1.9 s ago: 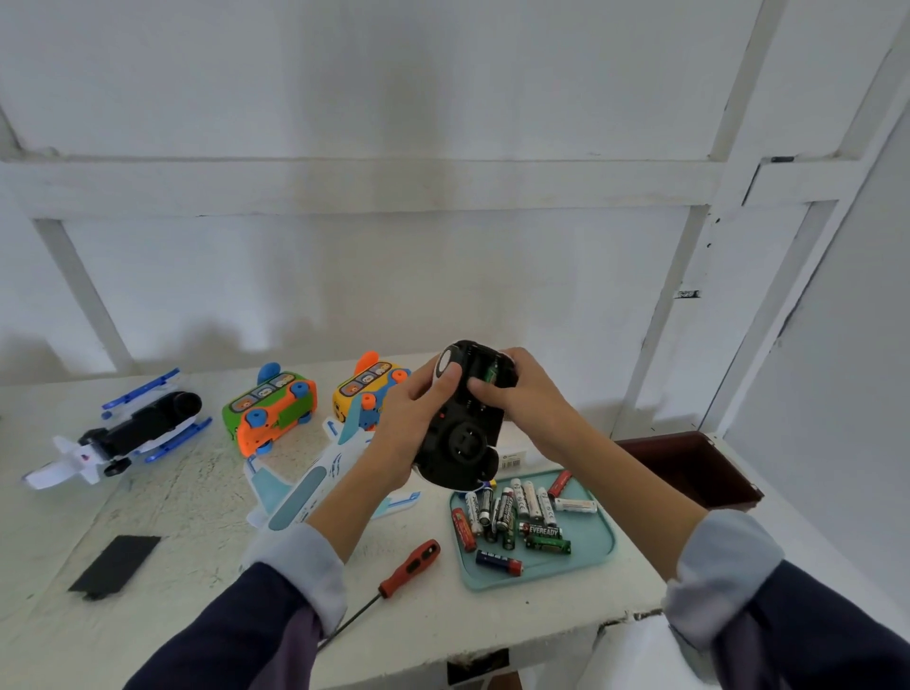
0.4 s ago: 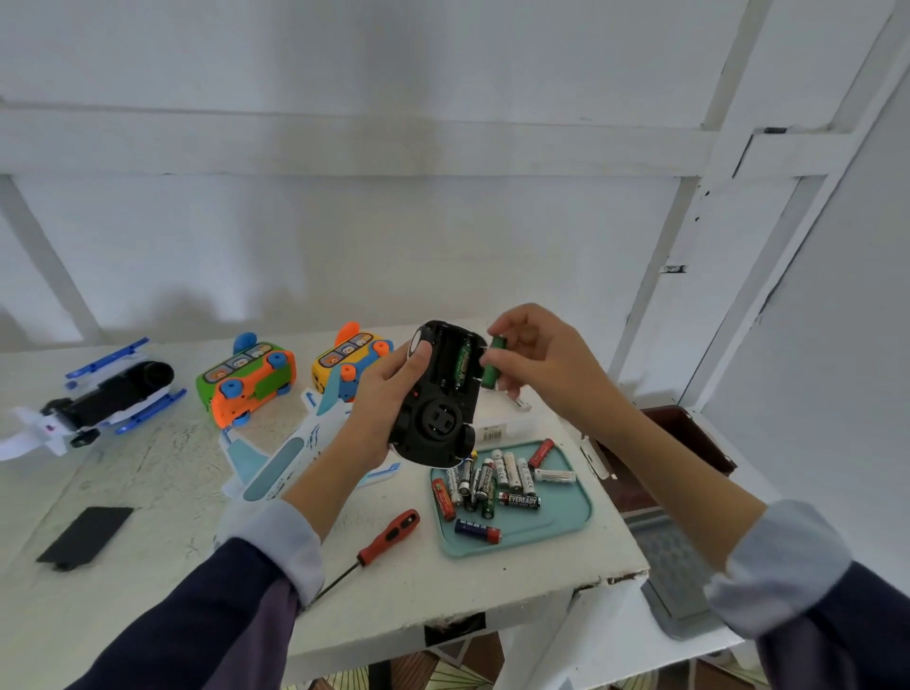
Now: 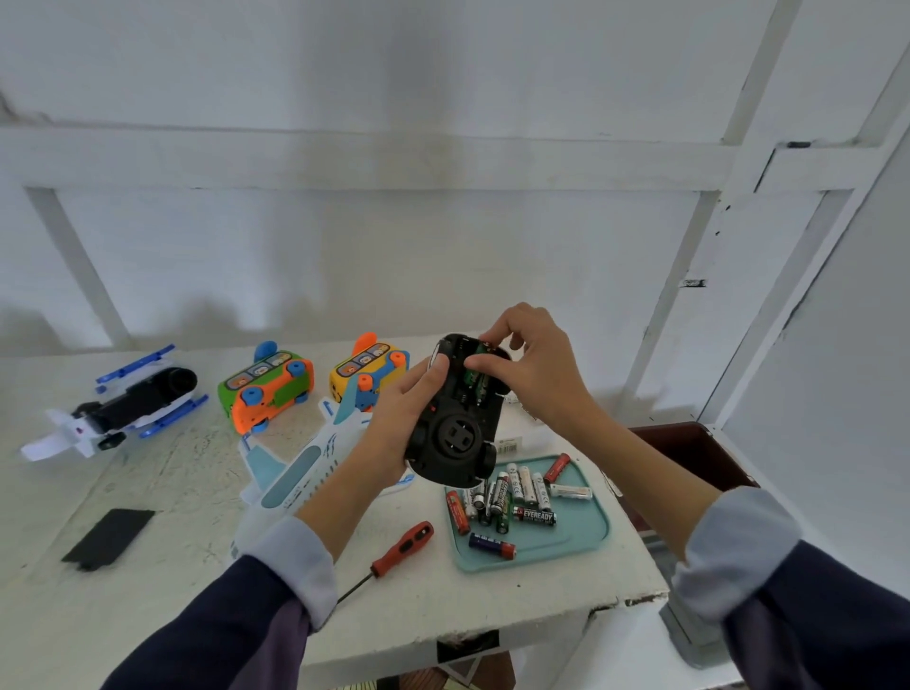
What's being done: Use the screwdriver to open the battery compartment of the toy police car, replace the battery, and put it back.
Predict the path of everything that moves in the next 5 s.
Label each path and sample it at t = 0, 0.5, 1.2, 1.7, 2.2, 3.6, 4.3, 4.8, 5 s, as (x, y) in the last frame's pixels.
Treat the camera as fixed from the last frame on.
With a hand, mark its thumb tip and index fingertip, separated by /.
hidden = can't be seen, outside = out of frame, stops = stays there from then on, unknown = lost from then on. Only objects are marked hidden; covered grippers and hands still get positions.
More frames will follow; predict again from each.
toy police car: (458, 411) (460, 404) (470, 418) (458, 419) (417, 413) (453, 409) (464, 407) (474, 411) (481, 416)
green battery: (471, 378) (472, 376) (483, 392) (479, 385) (430, 377) hidden hidden (491, 366) (499, 369)
green battery: (483, 381) (484, 379) (499, 398) (492, 397) (441, 385) hidden hidden (507, 368) (515, 372)
dark blue and red battery: (492, 545) (492, 545) (492, 545) (492, 545) (488, 548) hidden hidden (479, 364) (487, 365)
left hand: (448, 360)/(470, 362) (449, 352)/(474, 357) (469, 365)/(487, 367) (462, 370)/(479, 366) (409, 363)/(422, 371) (449, 355)/(466, 360) (458, 354)/(478, 361) (468, 361)/(488, 367) (477, 363)/(495, 366)
right hand: (466, 359)/(485, 349) (473, 353)/(487, 351) (479, 362)/(473, 353) (494, 355)/(492, 344) (475, 536)/(485, 520) (461, 359)/(464, 360) (460, 387)/(458, 377) (460, 386)/(483, 329) (467, 389)/(488, 349)

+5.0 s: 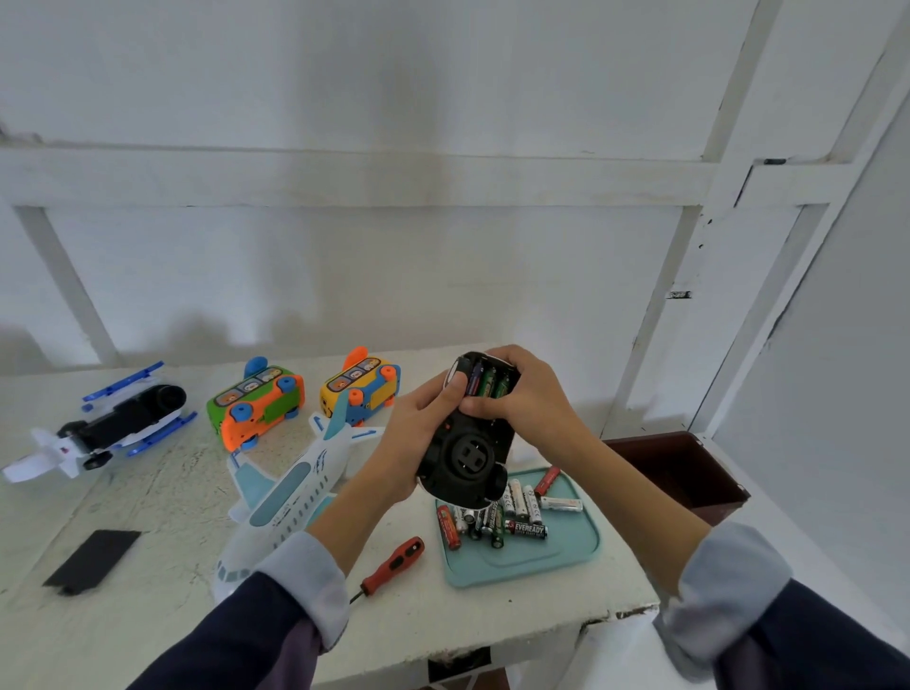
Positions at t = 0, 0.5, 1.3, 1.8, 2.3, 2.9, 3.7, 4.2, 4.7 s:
toy police car: (469, 430) (474, 423) (473, 421) (225, 398) outside outside (21, 450) (67, 449) (73, 446)
green battery: (486, 383) (494, 379) (490, 372) (232, 353) outside outside (29, 391) hidden hidden
green battery: (500, 387) (506, 385) (504, 374) (251, 358) (18, 390) (2, 412) (47, 389) hidden hidden
dark blue and red battery: (473, 380) (481, 380) (483, 370) (177, 353) outside outside outside hidden hidden
black battery cover: (92, 561) (92, 561) (92, 561) (92, 561) (92, 561) (83, 559) (36, 428) (51, 406) (75, 404)
left hand: (465, 378)/(483, 380) (468, 369)/(488, 373) (464, 369)/(483, 370) (191, 343)/(234, 343) outside outside outside/(33, 400) (15, 408)/(83, 389) (21, 406)/(82, 391)
right hand: (456, 403)/(476, 363) (476, 403)/(481, 355) (463, 387)/(471, 347) (294, 362)/(292, 356) (110, 522)/(134, 524) (72, 558)/(97, 536) (40, 422)/(43, 438) (71, 392)/(62, 423) (77, 415)/(95, 412)

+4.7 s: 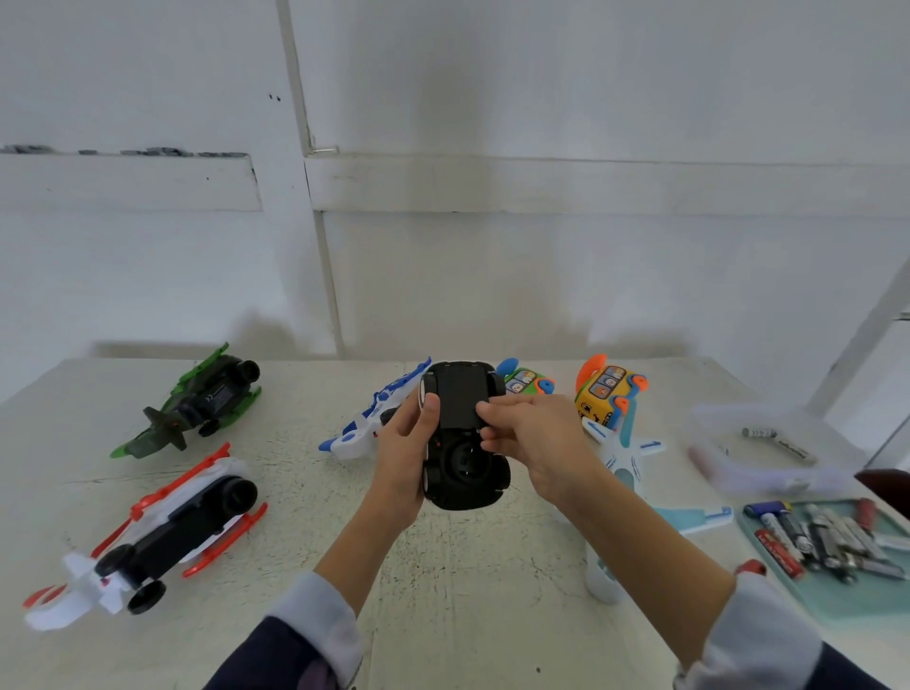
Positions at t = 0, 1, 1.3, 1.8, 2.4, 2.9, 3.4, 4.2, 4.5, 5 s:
toy police car: (464, 435) (462, 437) (466, 437) (467, 437) (547, 439) (619, 449) (608, 435) (610, 408) (606, 410) (604, 412)
black battery cover: (462, 396) (460, 396) (464, 396) (465, 395) (550, 394) (618, 406) (605, 395) (607, 370) (602, 371) (600, 372)
left hand: (435, 395)/(452, 383) (436, 399)/(451, 384) (460, 412)/(454, 386) (458, 411)/(460, 394) (544, 410)/(542, 393) (613, 420)/(610, 406) (602, 409)/(596, 398) (602, 383)/(602, 374) (599, 386)/(596, 376) (597, 387)/(593, 377)
right hand: (475, 407)/(480, 405) (477, 406)/(486, 412) (485, 403)/(492, 408) (478, 416)/(502, 416) (598, 394)/(587, 417) (721, 521)/(721, 528) (727, 482)/(716, 484) (693, 523)/(689, 532) (660, 488)/(654, 491) (642, 501)/(642, 501)

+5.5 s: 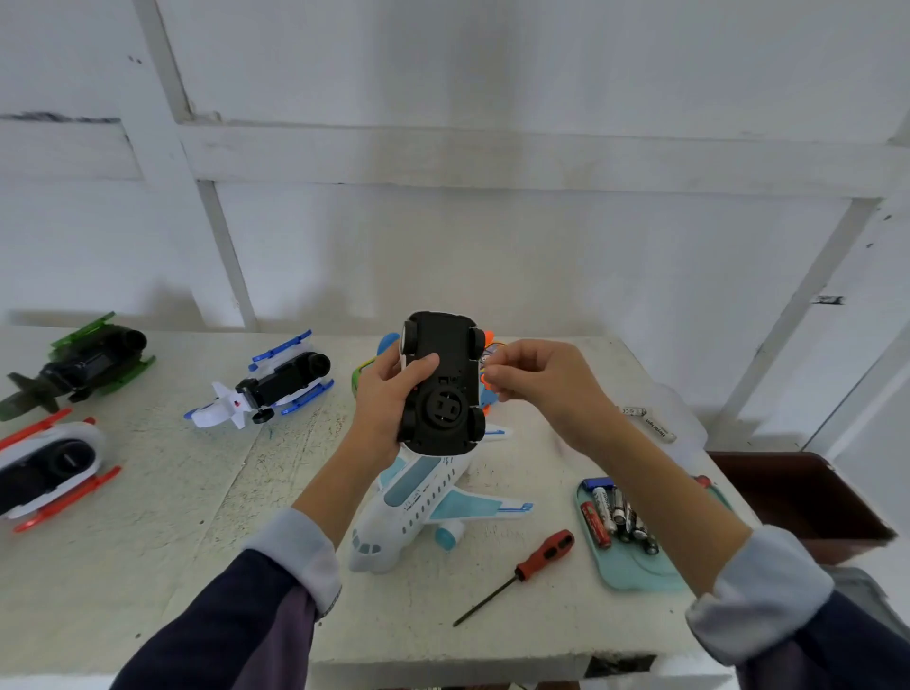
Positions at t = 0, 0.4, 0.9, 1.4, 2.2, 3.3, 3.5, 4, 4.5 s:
toy police car: (442, 384) (460, 388) (463, 395) (471, 395) (477, 400) (435, 386) stops
black battery cover: (442, 343) (464, 345) (472, 352) (477, 352) (478, 357) (434, 348) stops
red-handled screwdriver: (526, 569) (526, 569) (526, 569) (526, 569) (526, 569) (525, 572) (530, 570) (574, 412) (538, 384)
left hand: (437, 358)/(436, 346) (455, 362)/(453, 349) (464, 367)/(461, 349) (468, 369)/(468, 357) (471, 372)/(472, 371) (431, 364)/(437, 364) (431, 365)/(437, 365) (424, 364)/(430, 363) (427, 365)/(430, 362)
right hand: (487, 373)/(484, 373) (478, 381)/(475, 380) (485, 389)/(488, 393) (493, 380)/(491, 387) (502, 393)/(492, 387) (532, 558)/(510, 538) (527, 565)/(524, 551) (578, 427)/(581, 418) (541, 387)/(539, 382)

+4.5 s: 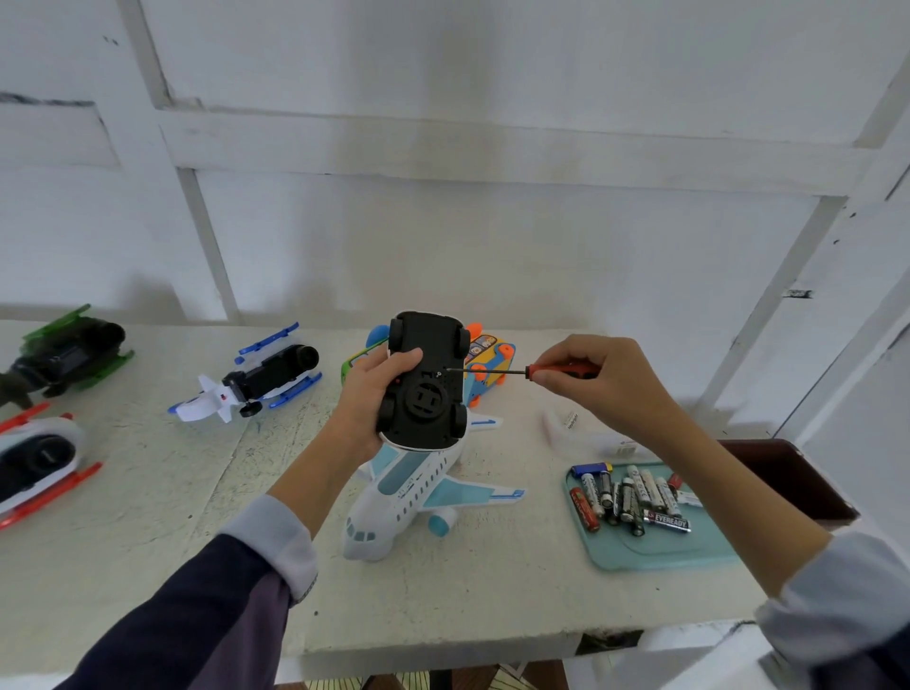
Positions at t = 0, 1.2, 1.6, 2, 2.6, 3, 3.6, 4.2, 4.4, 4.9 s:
toy police car: (424, 380) (437, 382) (438, 383) (440, 381) (429, 377) (426, 372) (423, 369) (425, 366) (428, 368) (452, 375)
black battery cover: (428, 340) (441, 344) (442, 344) (450, 342) (438, 340) (437, 335) (435, 332) (433, 327) (433, 329) (459, 337)
red-handled screwdriver: (532, 371) (539, 377) (539, 379) (524, 373) (515, 363) (511, 361) (508, 365) (510, 361) (518, 360) (542, 372)
left hand: (420, 354)/(423, 352) (434, 355)/(436, 351) (437, 357)/(439, 352) (443, 355)/(438, 334) (431, 350)/(425, 325) (429, 346)/(421, 319) (427, 343)/(418, 315) (423, 340)/(416, 331) (425, 344)/(422, 341) (449, 353)/(444, 333)
right hand: (534, 374)/(532, 370) (538, 379)/(535, 373) (538, 378)/(534, 376) (524, 371)/(525, 366) (530, 349)/(547, 315) (522, 351)/(550, 314) (524, 342)/(546, 328) (521, 352)/(550, 320) (529, 368)/(556, 316) (548, 372)/(564, 322)

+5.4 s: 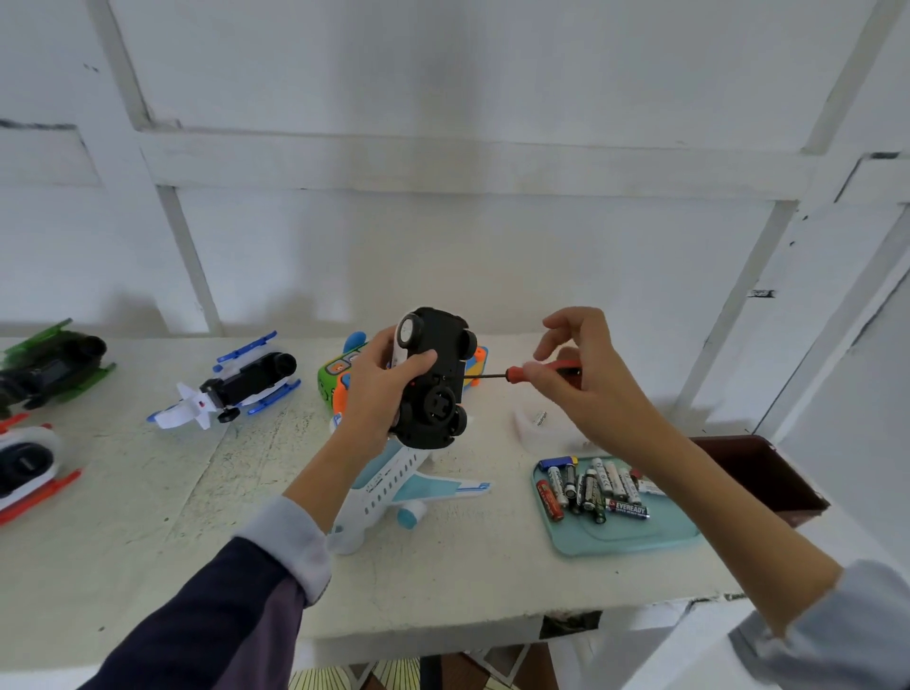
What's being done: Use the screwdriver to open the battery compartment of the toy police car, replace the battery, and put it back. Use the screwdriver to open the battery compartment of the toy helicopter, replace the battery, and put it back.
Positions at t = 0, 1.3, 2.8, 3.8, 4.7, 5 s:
toy police car: (431, 377) (210, 465) (142, 481) stops
red-handled screwdriver: (516, 374) (317, 413) (29, 470) (133, 377) (136, 385) (129, 384)
white toy helicopter with red skids: (26, 468) (26, 468) (52, 489) (202, 323) (191, 328) (183, 331)
left hand: (432, 355)/(423, 332) (263, 489)/(234, 432) (1, 463)/outside (99, 291)/(101, 289) (110, 306)/(56, 279) (98, 310)/(51, 302)
right hand: (522, 359)/(541, 328) (336, 404)/(328, 421) (19, 485)/(7, 476) (146, 385)/(112, 369) (138, 380)/(128, 380) (115, 391)/(114, 361)

